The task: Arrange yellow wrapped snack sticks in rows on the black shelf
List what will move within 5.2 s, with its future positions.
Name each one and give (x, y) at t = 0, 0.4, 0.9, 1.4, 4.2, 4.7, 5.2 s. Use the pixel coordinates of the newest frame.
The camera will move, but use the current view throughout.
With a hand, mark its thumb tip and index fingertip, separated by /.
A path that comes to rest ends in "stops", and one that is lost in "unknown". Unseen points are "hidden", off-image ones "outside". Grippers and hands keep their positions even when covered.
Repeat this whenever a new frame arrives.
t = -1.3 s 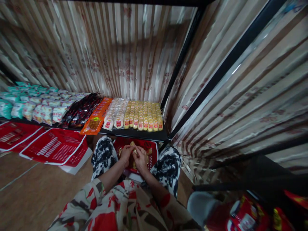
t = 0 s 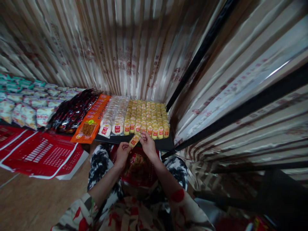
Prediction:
yellow wrapped snack stick: (135, 141) (134, 133) (132, 132) stops
left hand: (132, 146)/(128, 145) (132, 141)/(130, 140) (129, 141)/(131, 137) (131, 138)/(131, 132) unknown
right hand: (140, 138)/(141, 133) (136, 130)/(134, 126) (136, 128)/(134, 125) (136, 141)/(133, 135) unknown

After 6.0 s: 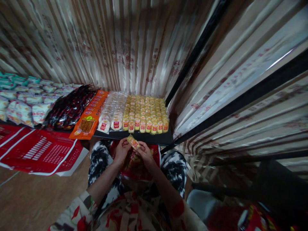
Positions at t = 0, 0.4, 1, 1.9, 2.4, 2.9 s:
yellow wrapped snack stick: (133, 142) (138, 135) (138, 128) stops
left hand: (132, 143)/(128, 139) (135, 135)/(134, 128) (135, 135)/(136, 128) (131, 134)/(132, 127) (128, 133)/(127, 124) (129, 134)/(128, 126)
right hand: (136, 147)/(137, 144) (140, 140)/(141, 136) (140, 135)/(142, 133) (140, 133)/(138, 130) stops

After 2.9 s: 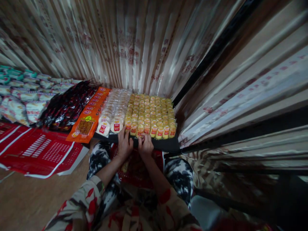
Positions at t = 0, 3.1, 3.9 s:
yellow wrapped snack stick: hidden (138, 154) (147, 136)
left hand: (130, 139)/(130, 130) (136, 159)/(136, 153) (143, 146)/(145, 139)
right hand: (141, 138)/(140, 136) (139, 162)/(138, 156) (150, 143)/(151, 143)

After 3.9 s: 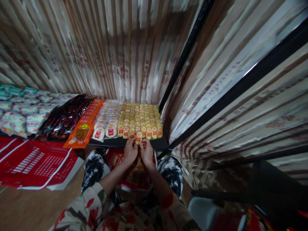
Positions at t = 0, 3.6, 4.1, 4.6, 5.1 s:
yellow wrapped snack stick: hidden hidden hidden (130, 162) (145, 147)

